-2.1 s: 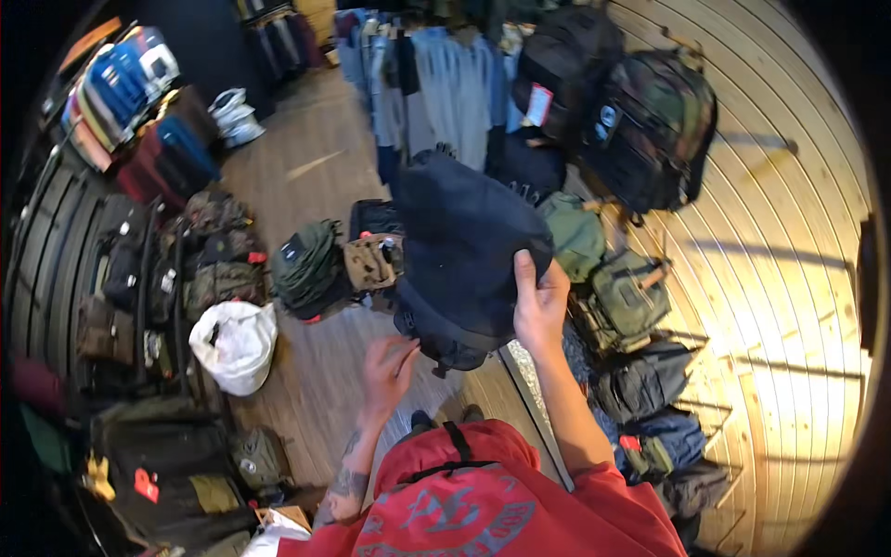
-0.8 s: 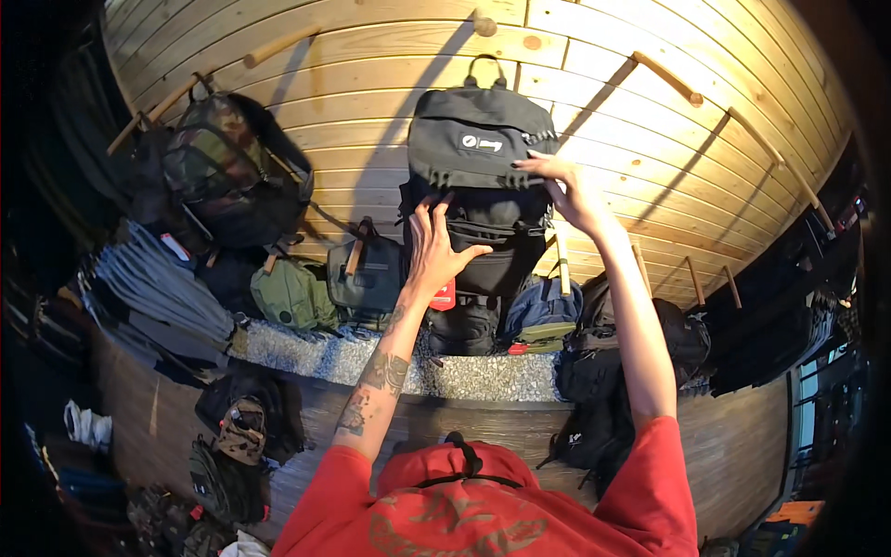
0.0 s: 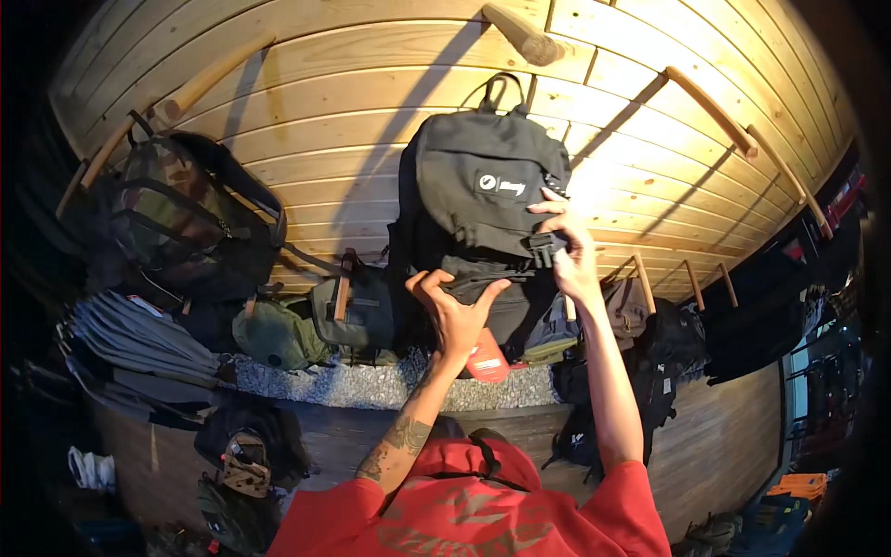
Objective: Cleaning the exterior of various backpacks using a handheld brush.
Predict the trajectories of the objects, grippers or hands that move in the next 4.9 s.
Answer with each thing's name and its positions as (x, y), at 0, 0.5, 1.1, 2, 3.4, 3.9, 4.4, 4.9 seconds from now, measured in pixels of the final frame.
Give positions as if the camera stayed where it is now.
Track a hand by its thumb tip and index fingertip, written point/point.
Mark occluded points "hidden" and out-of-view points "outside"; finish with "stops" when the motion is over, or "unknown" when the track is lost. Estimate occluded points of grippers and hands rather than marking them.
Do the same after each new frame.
black backpack with white logo and two buckles: (483, 230) (476, 231) (484, 223) (481, 220) (484, 224) (503, 223) (496, 226) (496, 225)
left hand: (504, 284)/(446, 275) (468, 278)/(405, 245) (510, 244)/(485, 252) (514, 232)/(510, 220) (517, 257)/(519, 243) (467, 276)/(448, 260) (493, 268)/(459, 253) (490, 272)/(474, 267)
right hand: (544, 240)/(540, 237) (567, 244)/(559, 229) (520, 279)/(523, 269) (513, 268)/(520, 275) (528, 253)/(516, 264) (499, 244)/(513, 247) (481, 224)/(476, 218) (483, 228)/(479, 219)

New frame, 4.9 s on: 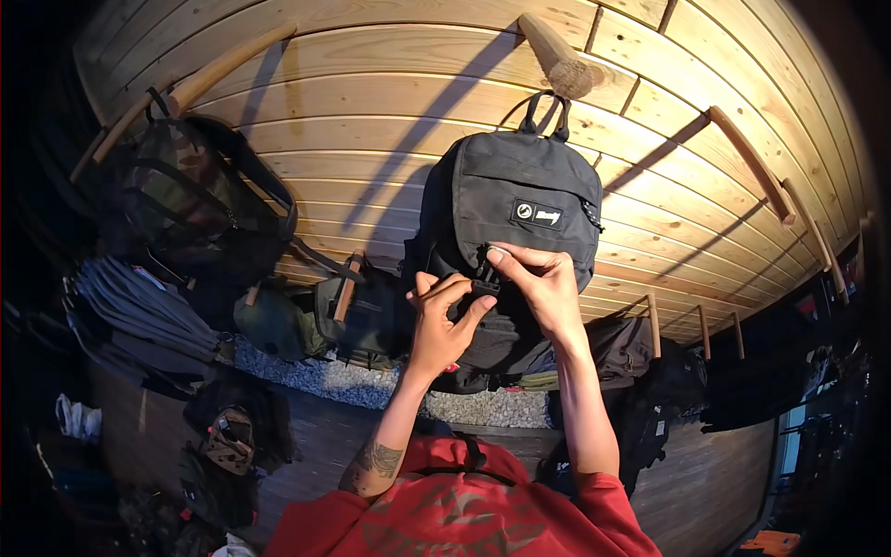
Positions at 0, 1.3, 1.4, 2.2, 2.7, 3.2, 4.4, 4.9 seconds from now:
black backpack with white logo and two buckles: (508, 253) (498, 250) (500, 250) (500, 254) (501, 252) (502, 255) (503, 260) (524, 264)
left hand: (495, 302)/(480, 294) (489, 302)/(471, 297) (489, 302)/(471, 297) (485, 299)/(468, 293) (478, 300)/(459, 297) (476, 305)/(462, 298) (531, 160)/(528, 157) (566, 227)/(584, 201)
right hand: (494, 256)/(492, 245) (480, 269)/(478, 257) (480, 270)/(477, 258) (480, 268)/(478, 257) (483, 276)/(475, 264) (484, 292)/(477, 280) (586, 214)/(591, 223) (572, 221)/(579, 219)

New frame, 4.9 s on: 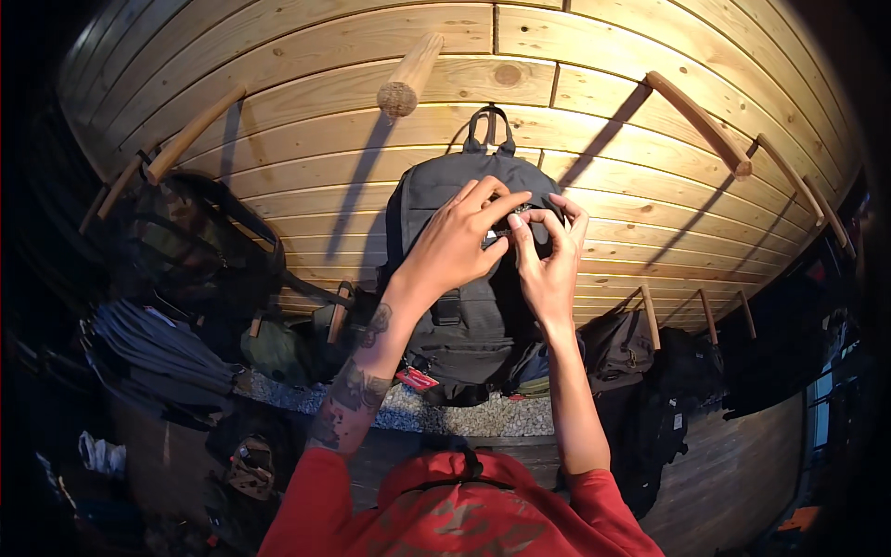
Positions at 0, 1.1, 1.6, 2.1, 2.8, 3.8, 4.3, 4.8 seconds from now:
black backpack with white logo and two buckles: (471, 272) (456, 278) (469, 314) (414, 489) outside (258, 538) (247, 523) (223, 515)
wooden handheld brush: (252, 455) (252, 455) (252, 455) (252, 455) (252, 455) (252, 455) (264, 458) (270, 427)
left hand: (506, 229)/(520, 201) (370, 244)/(360, 237) (403, 332)/(378, 327) (378, 541)/(361, 547) outside (244, 553)/outside (239, 541)/(247, 543) (220, 535)/(227, 533)
right hand: (515, 223)/(523, 219) (521, 213)/(534, 209) (557, 255)/(561, 230) (445, 379)/(440, 351) (304, 548)/(311, 534) (260, 493)/(271, 493) (281, 468)/(281, 455) (300, 446)/(306, 444)

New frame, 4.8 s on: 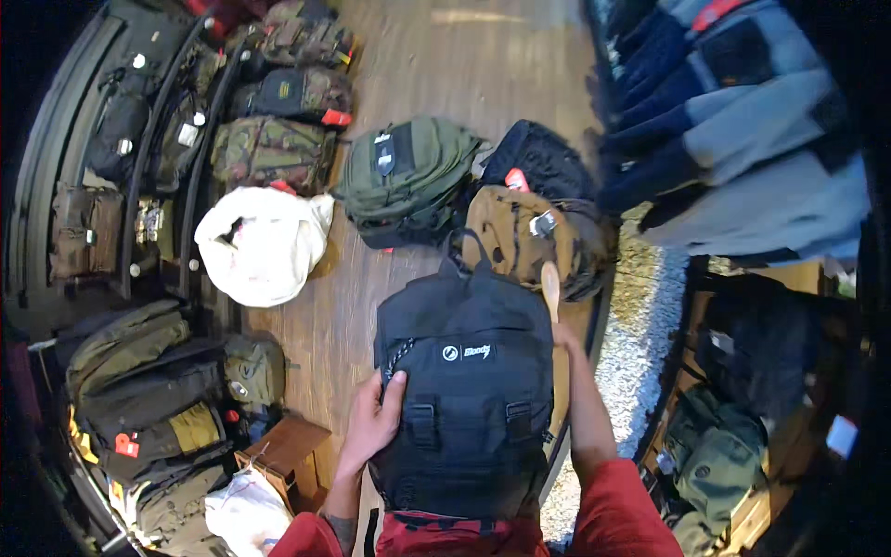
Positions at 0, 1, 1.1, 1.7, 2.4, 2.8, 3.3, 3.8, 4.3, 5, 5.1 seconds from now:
black backpack with white logo and two buckles: (462, 394) outside outside outside outside outside outside outside outside outside outside
wooden handheld brush: (551, 290) outside outside outside outside hidden hidden hidden hidden hidden hidden
left hand: (392, 376)/(399, 377) outside outside outside outside outside outside outside stops
right hand: (523, 330)/(524, 335) (403, 555)/(388, 553) (399, 556)/(384, 555) outside outside outside unknown

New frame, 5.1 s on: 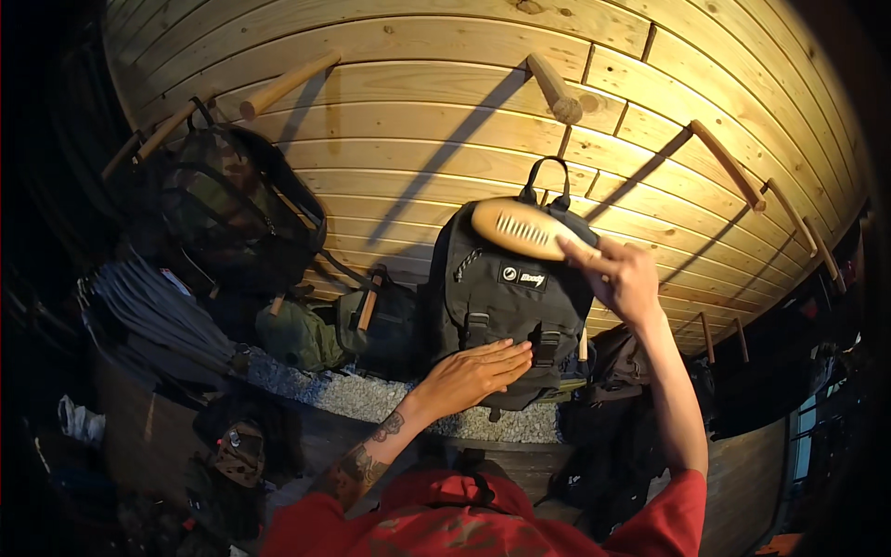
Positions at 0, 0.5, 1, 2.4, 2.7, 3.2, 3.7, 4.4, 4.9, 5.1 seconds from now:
black backpack with white logo and two buckles: (512, 302) (508, 302) (500, 298) (498, 295) (498, 295) (491, 289) (501, 286) (500, 285) (508, 286) (514, 285)
wooden handheld brush: (526, 231) (521, 229) (562, 241) (500, 256) (478, 213) (533, 254) (550, 237) (458, 275) (457, 291) (457, 310)
left hand: (508, 387)/(531, 358) (502, 386)/(527, 355) (498, 380)/(519, 346) (504, 378)/(524, 343) (508, 380)/(528, 347) (495, 360)/(515, 329) (497, 343)/(526, 329) (497, 348)/(526, 332) (507, 355)/(532, 339) (511, 354)/(535, 340)
right hand: (587, 278)/(559, 252) (581, 270)/(553, 241) (612, 281)/(594, 256) (562, 261)/(540, 239) (544, 235)/(517, 206) (583, 280)/(572, 255) (587, 280)/(576, 255) (513, 275)/(496, 264) (517, 292)/(522, 287) (524, 295)/(528, 292)

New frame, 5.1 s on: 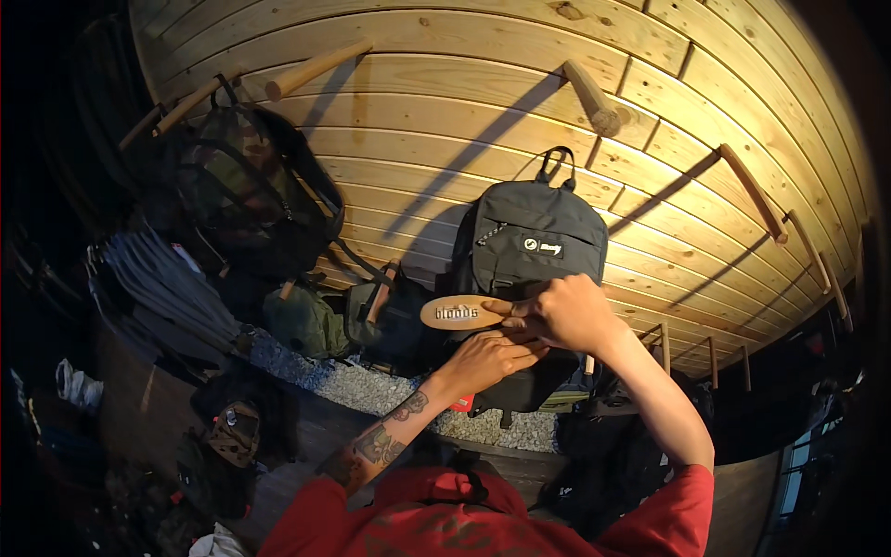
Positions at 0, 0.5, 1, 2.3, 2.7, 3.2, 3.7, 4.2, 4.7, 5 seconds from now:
black backpack with white logo and two buckles: (529, 292) (502, 288) (500, 286) (501, 288) (511, 286) (500, 287) (501, 290) (513, 288) stops
wooden handheld brush: (469, 313) (543, 290) (550, 306) (491, 328) (456, 323) (450, 335) (476, 355) (546, 350) (537, 347) (540, 388)
left hand: (519, 363)/(544, 350) (485, 346)/(511, 336) (483, 343)/(509, 336) (466, 348)/(445, 313) (472, 348)/(456, 330) (448, 348)/(442, 326) (455, 351)/(449, 322) (515, 354)/(531, 323) (511, 353)/(526, 321) (508, 346)/(528, 323)
right hand: (537, 304)/(542, 301) (587, 318)/(580, 294) (568, 351)/(572, 328) (541, 346)/(528, 323) (505, 342)/(491, 322) (506, 356)/(481, 334) (545, 376)/(509, 359) (545, 388)/(558, 371) (529, 386)/(543, 371) (527, 417)/(541, 403)

